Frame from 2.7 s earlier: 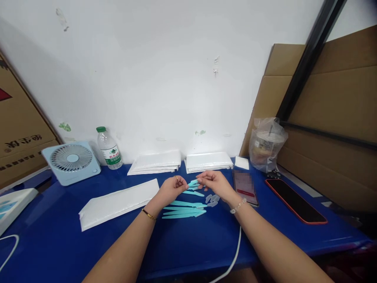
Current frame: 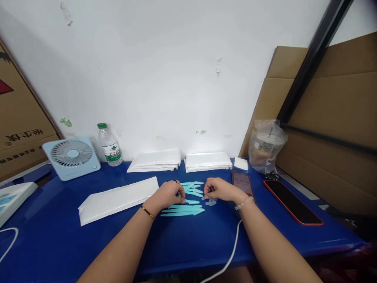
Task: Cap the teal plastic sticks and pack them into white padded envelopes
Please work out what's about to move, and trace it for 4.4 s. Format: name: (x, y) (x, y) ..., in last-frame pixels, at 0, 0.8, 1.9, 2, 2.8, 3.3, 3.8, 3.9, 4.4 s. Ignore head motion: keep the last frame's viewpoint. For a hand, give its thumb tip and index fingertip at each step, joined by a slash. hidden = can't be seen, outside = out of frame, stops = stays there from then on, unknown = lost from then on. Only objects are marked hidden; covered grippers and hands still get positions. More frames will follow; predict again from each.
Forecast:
teal plastic stick: hidden hidden (184, 213) (184, 213) (184, 213) (184, 213) (189, 212) (191, 211) (191, 208)
left hand: (187, 202)/(185, 199) (184, 197)/(182, 197) (187, 201)/(185, 200) (188, 200)/(186, 200) (187, 207)/(185, 205) (190, 206)/(189, 205) (190, 217)/(188, 213) (190, 217)/(189, 213) (189, 210)/(189, 212)
right hand: (205, 198)/(206, 196) (203, 197)/(202, 197) (205, 197)/(205, 197) (203, 198)/(203, 198) (209, 209)/(210, 204) (200, 207)/(203, 204) (215, 208)/(213, 205) (212, 212)/(210, 208) (211, 207)/(210, 208)

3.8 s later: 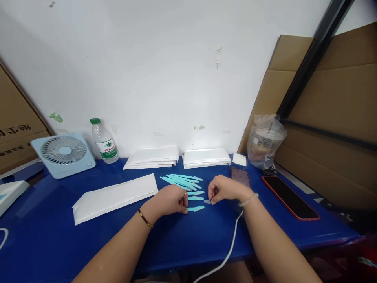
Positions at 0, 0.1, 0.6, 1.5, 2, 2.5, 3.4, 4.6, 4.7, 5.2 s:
bunch of teal plastic sticks: (186, 185) (186, 185) (186, 185) (186, 185) (186, 185) (189, 189) (189, 191) (197, 218) (199, 220) (195, 265)
left hand: (188, 214)/(186, 210) (188, 214)/(186, 210) (186, 207)/(187, 209) (184, 203)/(185, 206) (186, 207)/(185, 206) (189, 210)/(188, 178) (186, 193)/(187, 186) (207, 206)/(205, 201) (209, 203)/(205, 199) (215, 223)/(207, 218)
right hand: (213, 205)/(211, 201) (210, 209)/(209, 205) (210, 204)/(208, 205) (211, 206)/(211, 202) (209, 205)/(210, 203) (201, 208)/(194, 176) (199, 192)/(196, 185) (185, 192)/(183, 192) (188, 187)/(187, 188) (196, 201)/(189, 175)

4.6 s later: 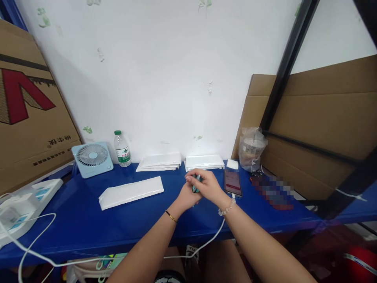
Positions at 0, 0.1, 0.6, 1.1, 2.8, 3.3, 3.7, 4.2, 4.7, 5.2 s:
white padded envelope: (131, 192) (131, 192) (131, 192) (131, 192) (187, 193) (189, 190) (187, 191) (188, 197) (181, 196) (178, 189)
bunch of teal plastic sticks: (196, 186) (196, 184) (195, 203) (211, 222) (222, 183) (194, 183) (191, 187) hidden hidden hidden
left hand: (204, 194)/(202, 190) (205, 191)/(202, 188) (209, 203)/(204, 200) (213, 233)/(210, 232) (180, 181)/(185, 181) (185, 182)/(188, 178) (179, 182)/(187, 178) (177, 184)/(190, 181) (176, 181)/(188, 178) (169, 180)/(180, 180)
right hand: (188, 178)/(187, 179) (190, 174)/(189, 176) (196, 183)/(191, 169) (207, 216)/(205, 226) (199, 183)/(198, 190) (186, 196)/(182, 180) (197, 201)/(192, 196) (203, 209)/(200, 208) (198, 195)/(197, 193) (198, 197)/(190, 193)

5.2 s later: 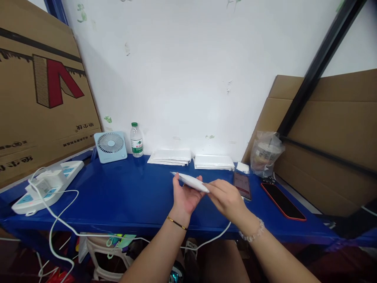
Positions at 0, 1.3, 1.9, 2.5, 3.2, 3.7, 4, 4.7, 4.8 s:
white padded envelope: (192, 182) (171, 153) stops
white padded envelope: (213, 160) (216, 151) (198, 163) (200, 158) (146, 185) (149, 183) stops
bunch of teal plastic sticks: hidden hidden hidden (219, 191) (200, 194) (206, 186) stops
left hand: (181, 174)/(191, 175) (172, 161)/(169, 161) (196, 149)/(189, 142) (203, 143)/(197, 136) (178, 186)/(175, 173) (200, 189)/(198, 188) (201, 180)/(199, 183) (196, 180)/(194, 180) (198, 181)/(197, 177)
right hand: (210, 193)/(202, 188) (228, 150)/(225, 150) (218, 172)/(208, 174) (205, 174)/(204, 181) (206, 178)/(206, 186) (203, 181)/(207, 187) (207, 181)/(205, 182) (214, 180)/(213, 180) (213, 181)/(212, 180)

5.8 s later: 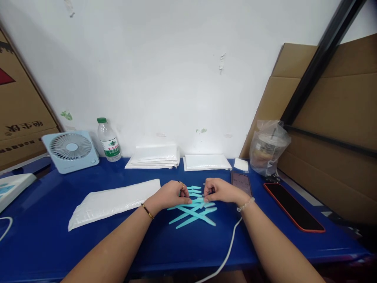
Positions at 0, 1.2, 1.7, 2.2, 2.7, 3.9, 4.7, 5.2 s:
left hand: (193, 201)/(187, 199) (191, 198)/(186, 196) (187, 195)/(184, 193) (182, 197)/(180, 197) (192, 208)/(188, 208) (183, 179)/(180, 182) (184, 182)/(184, 182) (180, 187)/(182, 187)
right hand: (205, 203)/(206, 199) (206, 207)/(205, 202) (210, 195)/(211, 193) (212, 195)/(215, 194) (210, 204)/(211, 202) (213, 177)/(210, 175) (204, 176)/(203, 179) (208, 176)/(209, 180)

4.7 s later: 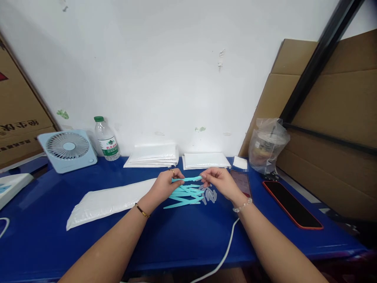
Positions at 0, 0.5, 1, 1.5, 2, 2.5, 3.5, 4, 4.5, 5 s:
left hand: (183, 181)/(183, 181) (179, 185)/(181, 185) (179, 178)/(177, 182) (179, 176)/(176, 180) (182, 179)/(180, 174) (186, 196)/(186, 196) (184, 193)/(182, 195) (187, 191)/(184, 191) (184, 196)/(182, 197) (185, 194)/(183, 196)
right hand: (203, 175)/(202, 178) (207, 175)/(208, 179) (211, 183)/(210, 184) (209, 176)/(207, 173) (204, 178)/(204, 177) (200, 181)/(196, 180) (207, 188)/(204, 189) (199, 189)/(196, 190) (212, 200)/(212, 199) (202, 195)/(201, 195)

